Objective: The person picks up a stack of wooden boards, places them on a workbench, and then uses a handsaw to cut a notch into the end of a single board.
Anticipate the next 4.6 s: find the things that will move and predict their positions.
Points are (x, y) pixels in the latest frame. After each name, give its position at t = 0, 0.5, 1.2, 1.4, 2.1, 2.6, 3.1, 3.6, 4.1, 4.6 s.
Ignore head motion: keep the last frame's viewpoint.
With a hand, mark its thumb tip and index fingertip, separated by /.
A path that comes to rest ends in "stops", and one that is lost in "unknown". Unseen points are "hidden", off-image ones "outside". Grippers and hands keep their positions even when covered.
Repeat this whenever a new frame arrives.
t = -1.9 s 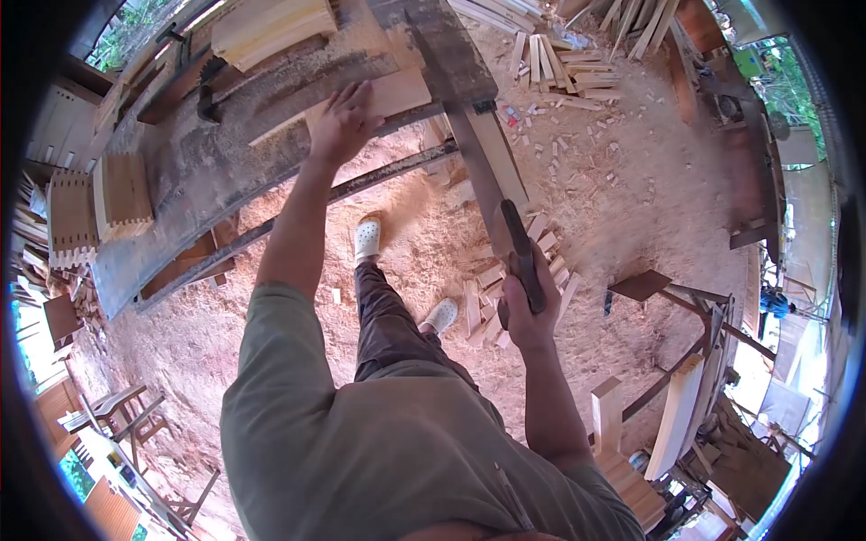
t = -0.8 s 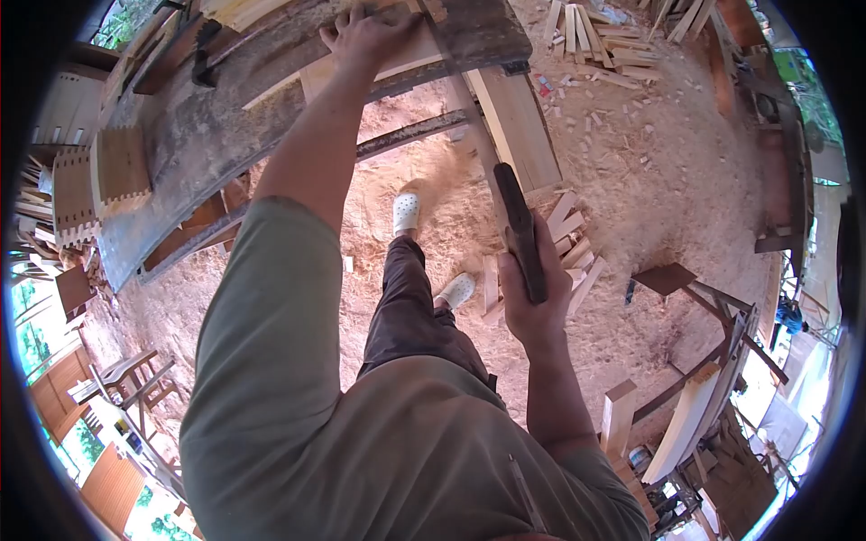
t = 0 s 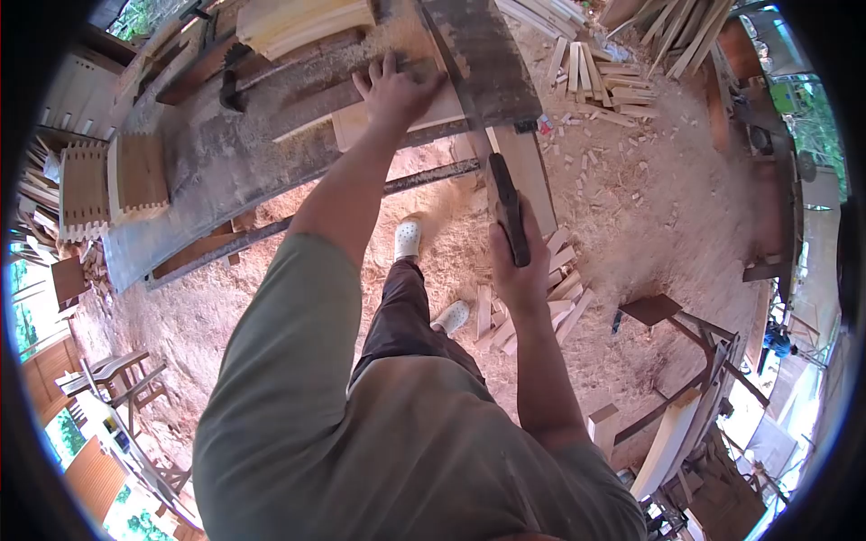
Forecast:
handsaw with dark handle: (483, 138) (504, 242) (489, 147) (503, 190) (507, 217) (512, 244) (511, 248) (474, 102) (486, 145) (502, 207)
left hand: (442, 77)/(411, 79) (396, 71)/(382, 70) (400, 71)/(387, 73) (398, 70)/(387, 70) (400, 69)/(382, 67) (399, 71)/(384, 71) (400, 70)/(385, 71) (413, 69)/(390, 70) stops
right hand: (494, 227)/(512, 195) (515, 335)/(536, 301) (500, 222)/(517, 189) (510, 279)/(528, 247) (513, 302)/(533, 266) (520, 333)/(537, 301) (519, 346)/(536, 314) (479, 167)/(503, 129) (495, 222)/(515, 185) (509, 296)/(529, 260)

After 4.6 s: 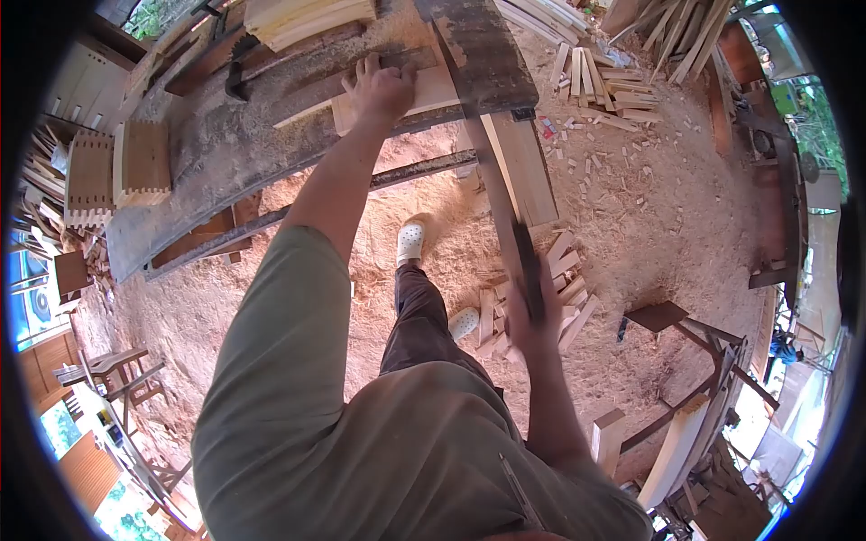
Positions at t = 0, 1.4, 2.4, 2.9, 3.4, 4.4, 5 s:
handsaw with dark handle: (501, 196) (473, 92) (570, 257) (556, 248) (532, 219) (498, 178) (504, 198)
short pale wooden board: (395, 96) (393, 97) (342, 159) (436, 93) (402, 97) stops
left hand: (412, 66)/(394, 72) (409, 63)/(387, 71) (335, 121)/(331, 138) (454, 105)/(428, 100) (420, 109)/(408, 97) (447, 64)/(397, 58) (448, 66)/(398, 64)
right hand: (509, 289)/(529, 252) (479, 173)/(497, 138) (543, 332)/(560, 308) (542, 346)/(562, 318) (538, 321)/(555, 285) (509, 278)/(531, 240) (513, 288)/(533, 251)

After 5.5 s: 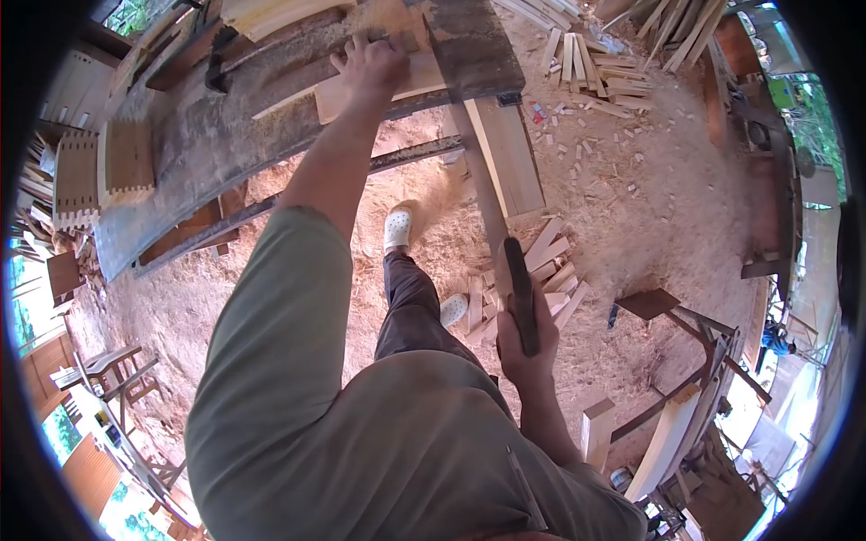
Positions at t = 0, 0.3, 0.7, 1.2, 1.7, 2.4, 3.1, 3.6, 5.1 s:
handsaw with dark handle: (495, 216) (477, 127) (464, 91) (460, 83) (459, 91) (466, 100) (489, 211) (484, 159) (539, 202)
left hand: (398, 34)/(376, 43) (391, 39)/(374, 46) (392, 34)/(375, 41) (390, 38)/(374, 45) (391, 39)/(377, 46) (389, 38)/(377, 45) (385, 47)/(381, 48) (384, 49)/(381, 44) (393, 42)/(377, 38)
right hand: (505, 296)/(525, 257) (483, 206)/(498, 173) (469, 163)/(485, 135) (467, 155)/(481, 126) (469, 162)/(484, 134) (472, 173)/(487, 143) (497, 304)/(513, 269) (490, 247)/(505, 217) (522, 275)/(543, 251)

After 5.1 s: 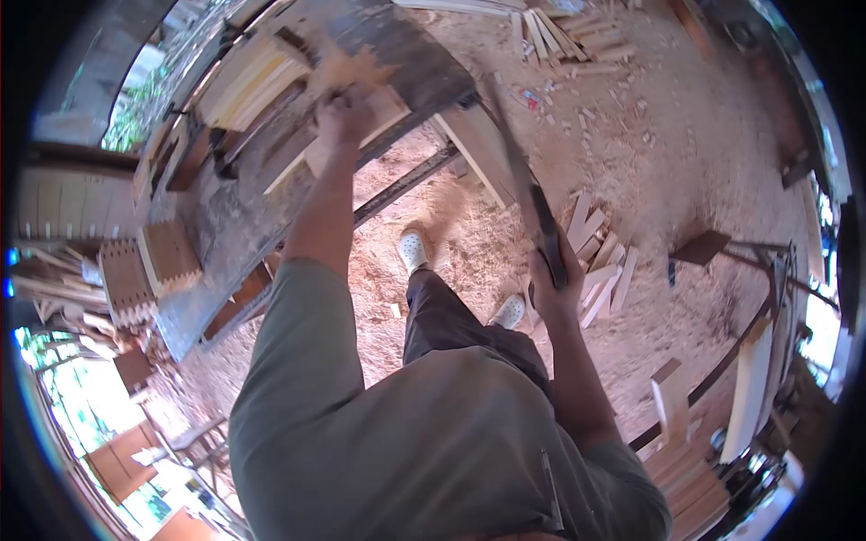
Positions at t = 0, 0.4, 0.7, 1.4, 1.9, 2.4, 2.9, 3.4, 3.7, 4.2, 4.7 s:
handsaw with dark handle: (525, 183) (467, 116) (411, 66) (384, 62) (384, 62) (384, 62) (384, 62) (500, 52) (505, 116) (448, 156) (458, 178)
short pale wooden board: (360, 127) (338, 177) (165, 261) (165, 249) stops
short pale wooden board: (244, 78) (244, 78) (244, 78) (244, 78) (244, 78) (251, 84) (287, 139) (367, 137) (371, 128) (367, 123) (363, 123)
left hand: (353, 92)/(341, 92) (343, 206)/(327, 196) (191, 267)/(183, 276) (162, 258)/(155, 269) (164, 262)/(153, 274) (221, 78)/(214, 81) (294, 167)/(269, 146) (379, 150)/(370, 140) (389, 136)/(381, 123) (376, 74)/(361, 87) (387, 78)/(355, 85)
right hand: (532, 257)/(549, 227) (523, 179)/(503, 187) (454, 103)/(440, 113) (127, 148)/(135, 161) (28, 274)/(44, 292) (33, 308)/(48, 319) (421, 145)/(424, 160) (556, 199)/(567, 169) (568, 218)/(562, 211) (493, 241)/(506, 199) (502, 261)/(516, 220)

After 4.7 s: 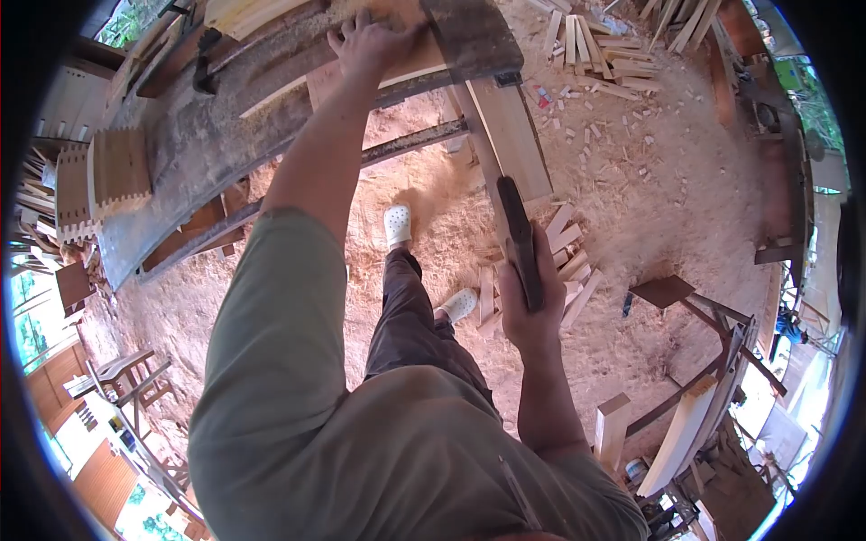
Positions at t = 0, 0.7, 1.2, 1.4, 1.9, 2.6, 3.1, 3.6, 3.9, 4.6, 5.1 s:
handsaw with dark handle: (490, 162) (485, 152) (477, 121) (480, 122) (470, 91) (455, 78) (470, 138) (464, 105) (473, 147) (444, 53) (453, 60)
left hand: (425, 25)/(382, 22) (427, 32)/(388, 31) (427, 27)/(388, 28) (424, 27)/(390, 24) (424, 25)/(384, 25) (395, 24)/(381, 26) (380, 30)/(366, 34) stops
right hand: (502, 267)/(528, 225) (503, 254)/(528, 211) (499, 229)/(521, 187) (499, 225)/(521, 183) (488, 190)/(511, 151) (471, 171)/(494, 130) (484, 235)/(515, 187) (479, 192)/(505, 152) (499, 238)/(523, 195) (460, 150)/(482, 107) (466, 136)/(484, 102)

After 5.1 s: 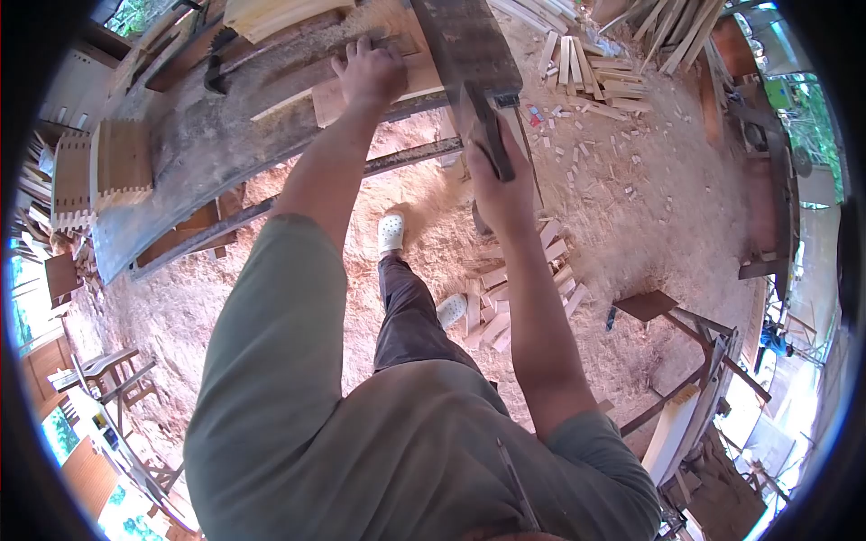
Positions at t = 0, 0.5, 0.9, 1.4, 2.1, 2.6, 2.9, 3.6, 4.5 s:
handsaw with dark handle: (463, 84) (460, 102) (498, 234) (495, 207) (546, 186) (535, 228) (525, 224) (491, 194) (479, 142)
short pale wooden board: (377, 85) (378, 85) (379, 86) (378, 87) (324, 146) (384, 96) (386, 82) stops
left hand: (392, 46)/(378, 54) (391, 48)/(378, 56) (392, 49)/(378, 57) (386, 57)/(380, 57) (341, 113)/(311, 111) (359, 107)/(371, 102) (356, 87)/(372, 95) (428, 47)/(393, 44) (431, 46)/(392, 42)
right hand: (470, 154)/(487, 124) (476, 183)/(496, 151) (509, 330)/(533, 291) (510, 298)/(530, 266) (532, 263)/(553, 235) (522, 313)/(539, 284) (526, 327)/(543, 292) (503, 288)/(526, 251) (491, 234)/(510, 203)

